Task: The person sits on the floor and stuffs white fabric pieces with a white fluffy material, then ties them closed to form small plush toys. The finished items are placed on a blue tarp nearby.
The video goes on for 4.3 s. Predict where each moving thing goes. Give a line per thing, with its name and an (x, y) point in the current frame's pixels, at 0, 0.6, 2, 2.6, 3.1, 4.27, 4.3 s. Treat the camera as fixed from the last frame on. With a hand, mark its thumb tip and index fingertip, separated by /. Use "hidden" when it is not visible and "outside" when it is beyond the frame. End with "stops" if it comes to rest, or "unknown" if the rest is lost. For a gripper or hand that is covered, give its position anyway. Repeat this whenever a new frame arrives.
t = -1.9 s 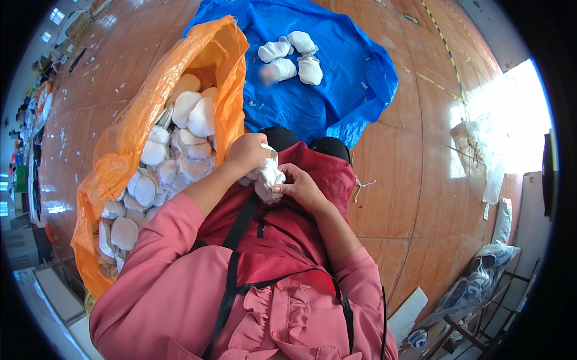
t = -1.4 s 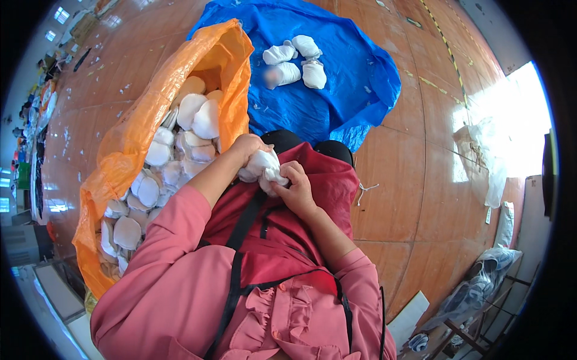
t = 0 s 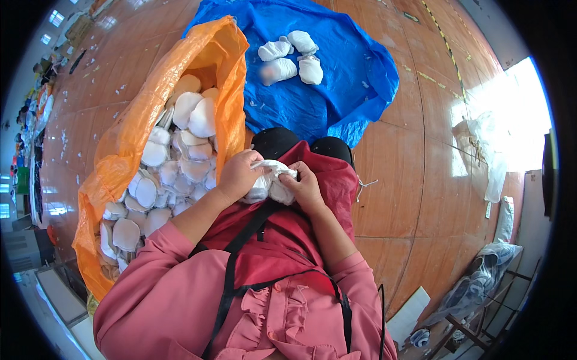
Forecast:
left hand: (267, 170)/(261, 166) (249, 168)/(243, 168) (272, 171)/(268, 168) (265, 153)/(265, 154) (264, 161)/(268, 157) (266, 168)/(264, 159) (267, 170)/(266, 160)
right hand: (281, 177)/(287, 173) (275, 185)/(277, 177) (282, 183)/(294, 182) (278, 184)/(287, 176) (286, 182)/(286, 170) (284, 181)/(280, 177) (287, 182)/(282, 178)

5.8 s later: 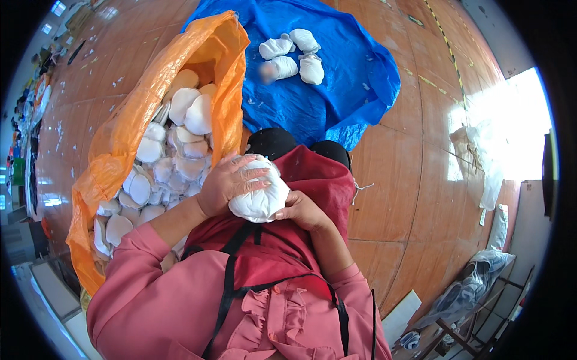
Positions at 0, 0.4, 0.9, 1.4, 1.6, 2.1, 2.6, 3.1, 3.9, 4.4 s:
white plush doll with gray ears: (259, 191) (249, 197) (273, 183) (289, 180) (289, 185) (277, 183) (281, 189) (280, 174) (273, 153) (247, 134)
left hand: (252, 194)/(266, 187) (239, 202)/(250, 195) (249, 192)/(258, 178) (276, 200)/(279, 184) (277, 206)/(278, 194) (275, 187)/(273, 166) (279, 188)/(285, 174) (276, 152)/(287, 153) (262, 146)/(264, 136) (236, 114)/(238, 115)
right hand: (274, 218)/(264, 205) (269, 220)/(259, 214) (283, 188)/(278, 176) (297, 176)/(299, 157) (297, 172)/(297, 162) (281, 185)/(286, 165) (294, 177)/(289, 164) (299, 164)/(286, 158) (293, 171)/(285, 162) (283, 181)/(278, 178)

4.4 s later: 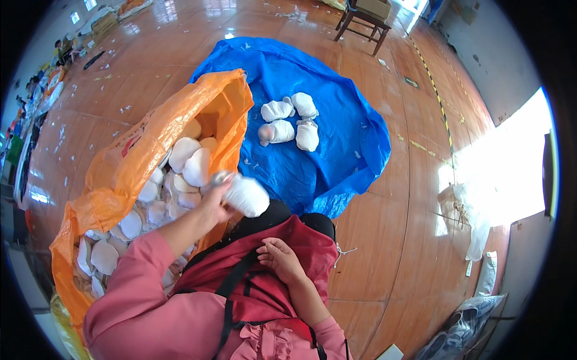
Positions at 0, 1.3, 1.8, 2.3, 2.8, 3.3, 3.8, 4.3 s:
white plush doll with gray ears: (241, 193) (289, 118) stops
white inside-out plush shell: hidden hidden hidden (187, 223) (248, 225) (251, 221) (250, 215) (261, 238)
left hand: (233, 176)/(234, 177) (167, 222)/(161, 221) (154, 218)/(149, 217) (159, 219)/(162, 220) (215, 214)/(222, 212) (221, 215)/(225, 214) (222, 213)/(226, 213) (245, 236)/(239, 240)
right hand: (270, 244)/(266, 240) (276, 241)/(272, 239) (274, 240)/(270, 238) (267, 245)/(266, 238) (295, 245)/(303, 223) (301, 237)/(302, 236) (285, 245)/(289, 243) (272, 237)/(280, 230)

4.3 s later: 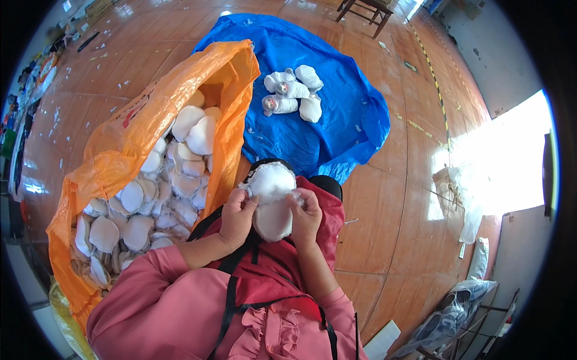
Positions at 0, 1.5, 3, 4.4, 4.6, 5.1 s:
white inside-out plush shell: (272, 200) (274, 209) (272, 211) stops
left hand: (256, 198)/(250, 202) (264, 208)/(254, 210) stops
right hand: (284, 199)/(292, 192) (283, 196)/(294, 192) (281, 203)/(281, 194) (280, 221)/(280, 221) (285, 212)/(289, 205) (281, 204)/(281, 198)

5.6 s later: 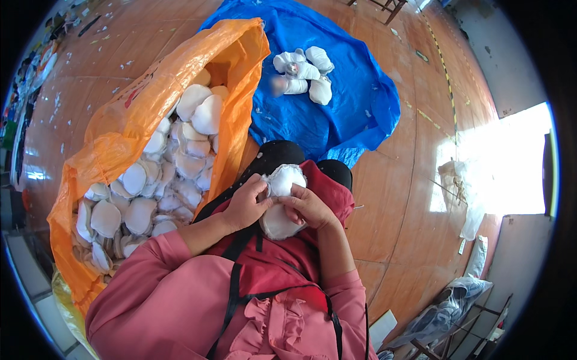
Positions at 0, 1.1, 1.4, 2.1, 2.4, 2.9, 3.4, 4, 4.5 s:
white inside-out plush shell: (283, 201) (298, 191) (299, 191) (307, 205) (306, 204) (304, 201) (288, 198) stops
left hand: (275, 198)/(265, 194) (280, 178)/(284, 181) (292, 178)/(293, 183) (304, 198)/(296, 200) (299, 195)/(294, 198) (304, 196)/(303, 194) (275, 207)/(274, 192) (283, 211)/(291, 176) (292, 200)/(303, 183)
right hand: (281, 197)/(280, 198) (299, 188)/(305, 177) (300, 188)/(302, 178) (311, 192)/(309, 191) (312, 189)/(311, 190) (310, 190)/(310, 193) (299, 189)/(306, 185) (309, 192)/(313, 186) (338, 181)/(330, 174)

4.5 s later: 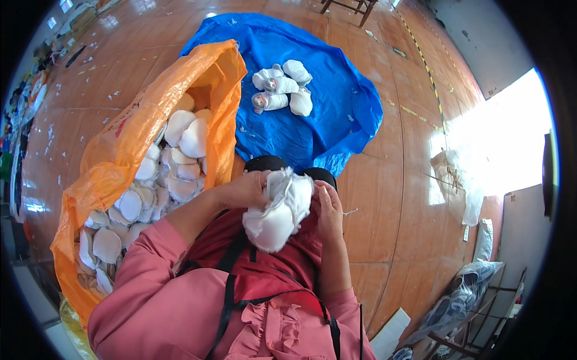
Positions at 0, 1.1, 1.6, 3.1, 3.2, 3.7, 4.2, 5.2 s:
white inside-out plush shell: (278, 209) (255, 249) (254, 256) (257, 254) (258, 254) (248, 252) stops
left hand: (278, 211)/(287, 193) (259, 245)/(264, 240) (267, 246)/(260, 252) (268, 238)/(276, 233) (267, 238)/(274, 233) (257, 248)/(264, 233) (252, 247)/(254, 227) (241, 243)/(248, 234)
right hand: (323, 187)/(315, 182) (288, 228)/(276, 234) (279, 242)/(277, 253) (274, 255)/(263, 233) (273, 255)/(264, 235) (262, 250)/(258, 234) (259, 246)/(258, 237) (268, 249)/(261, 235)

